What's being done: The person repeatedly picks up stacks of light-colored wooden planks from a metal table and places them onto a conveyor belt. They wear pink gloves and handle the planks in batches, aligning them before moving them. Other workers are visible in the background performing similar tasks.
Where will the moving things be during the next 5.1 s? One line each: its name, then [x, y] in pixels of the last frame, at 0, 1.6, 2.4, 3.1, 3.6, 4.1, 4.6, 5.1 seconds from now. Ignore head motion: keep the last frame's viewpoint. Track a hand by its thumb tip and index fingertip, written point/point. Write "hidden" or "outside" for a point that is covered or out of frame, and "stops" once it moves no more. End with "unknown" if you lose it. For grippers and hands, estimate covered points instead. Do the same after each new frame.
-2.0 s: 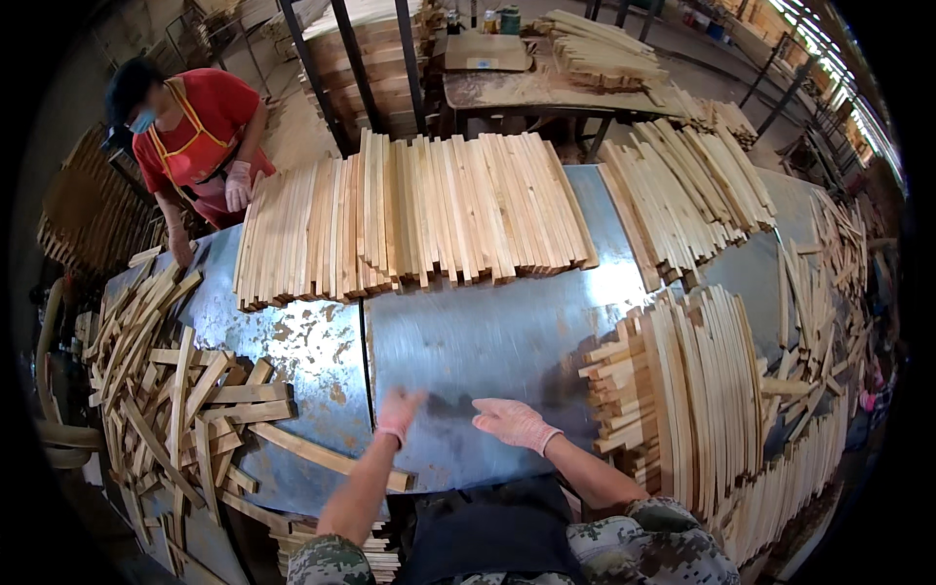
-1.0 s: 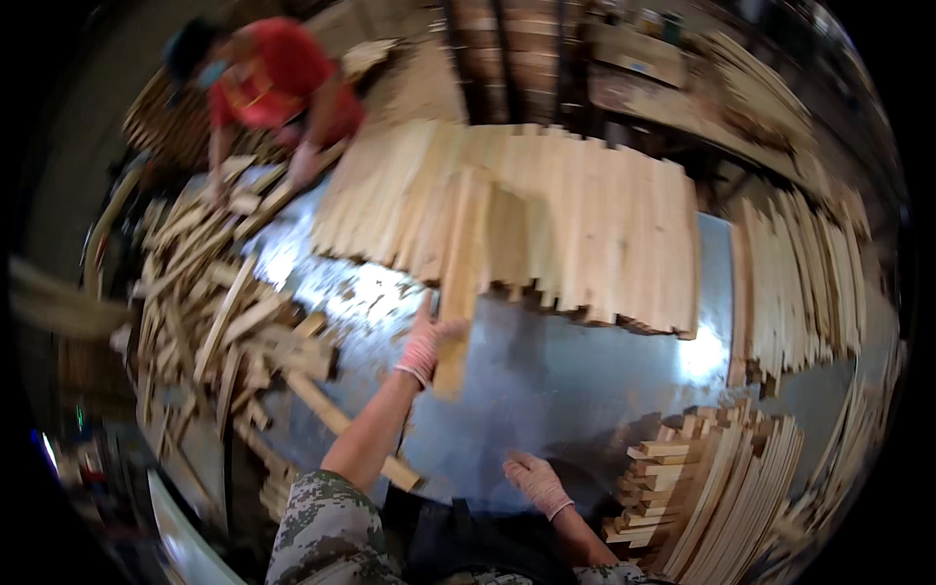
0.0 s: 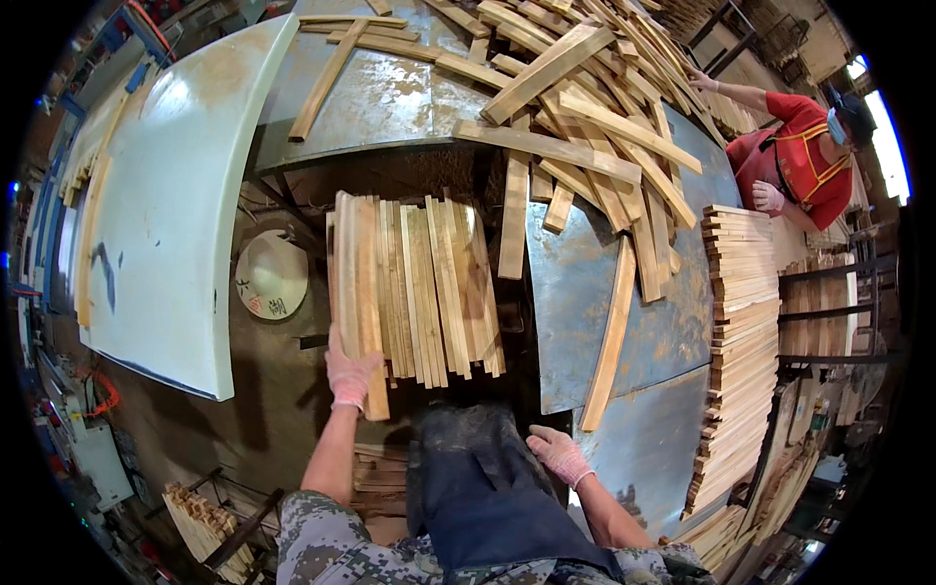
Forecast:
small bunch of wooden planks: [360, 300] [334, 280] hidden hidden hidden hidden hidden hidden
wide batch of light wooden planks: [734, 409] [734, 409] [734, 409] [708, 432] [700, 432] [684, 448] [678, 450] [689, 449]
left hand: [377, 359]/[333, 327] [355, 347]/[324, 313] [565, 414]/[561, 404] [687, 440]/[686, 414] [689, 424]/[695, 397] [689, 437]/[687, 417] [702, 436]/[705, 409] [717, 447]/[724, 417]
right hand: [529, 439]/[534, 428] [504, 443]/[506, 435] [604, 434]/[603, 425] [701, 499]/[697, 506] [705, 495]/[696, 496] [697, 510]/[683, 516] [703, 500]/[686, 506] [709, 501]/[692, 506]

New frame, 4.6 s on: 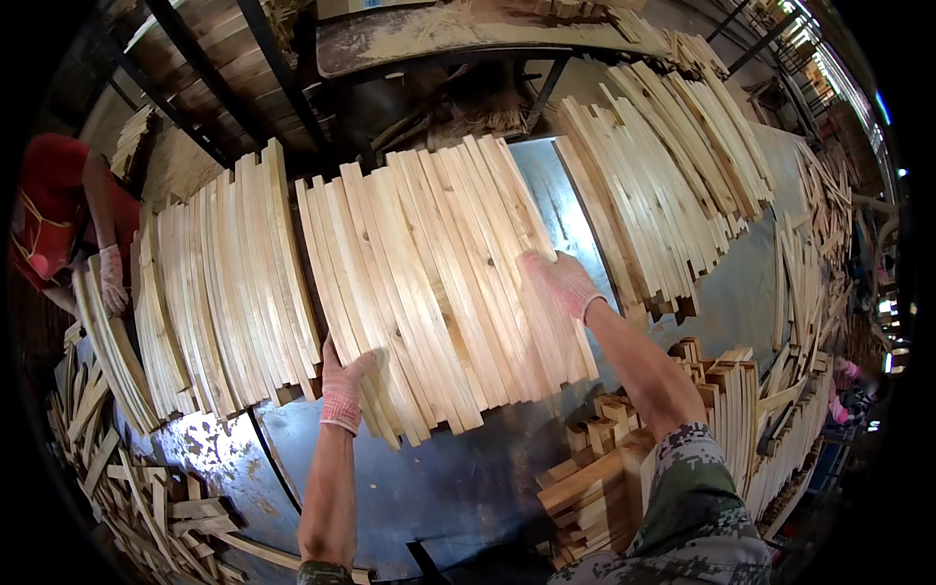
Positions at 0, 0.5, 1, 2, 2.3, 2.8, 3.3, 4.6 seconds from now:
wide batch of light wooden planks: [442, 285] [427, 294] [317, 350] outside outside outside outside outside
left hand: [373, 352]/[336, 330] [362, 380]/[318, 346] [320, 581]/[238, 533] unknown
right hand: [528, 255]/[546, 263] [525, 266]/[541, 273] [468, 341]/[470, 336] outside outside outside unknown

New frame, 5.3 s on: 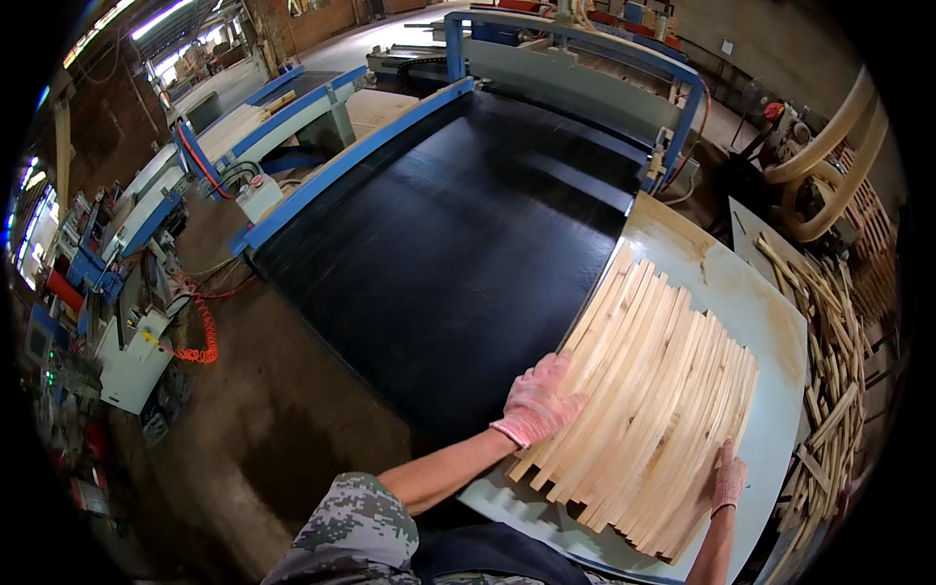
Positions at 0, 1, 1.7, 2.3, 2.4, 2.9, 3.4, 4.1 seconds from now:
wide batch of light wooden planks: [651, 402] [382, 237] [412, 238] hidden hidden hidden hidden hidden
few long pale wooden strips: [582, 351] [318, 188] [369, 163] hidden hidden hidden hidden hidden
left hand: [584, 398]/[564, 351] [340, 216]/[322, 200] [370, 202]/[368, 190] [563, 556]/[575, 551] [549, 575]/[557, 569] [521, 516]/[525, 508] [629, 583]/[621, 576] [668, 568]/[662, 556]
right hand: [729, 441]/[725, 463] [423, 255]/[434, 284] [379, 423]/[392, 428] outside outside outside/[410, 584] outside outside

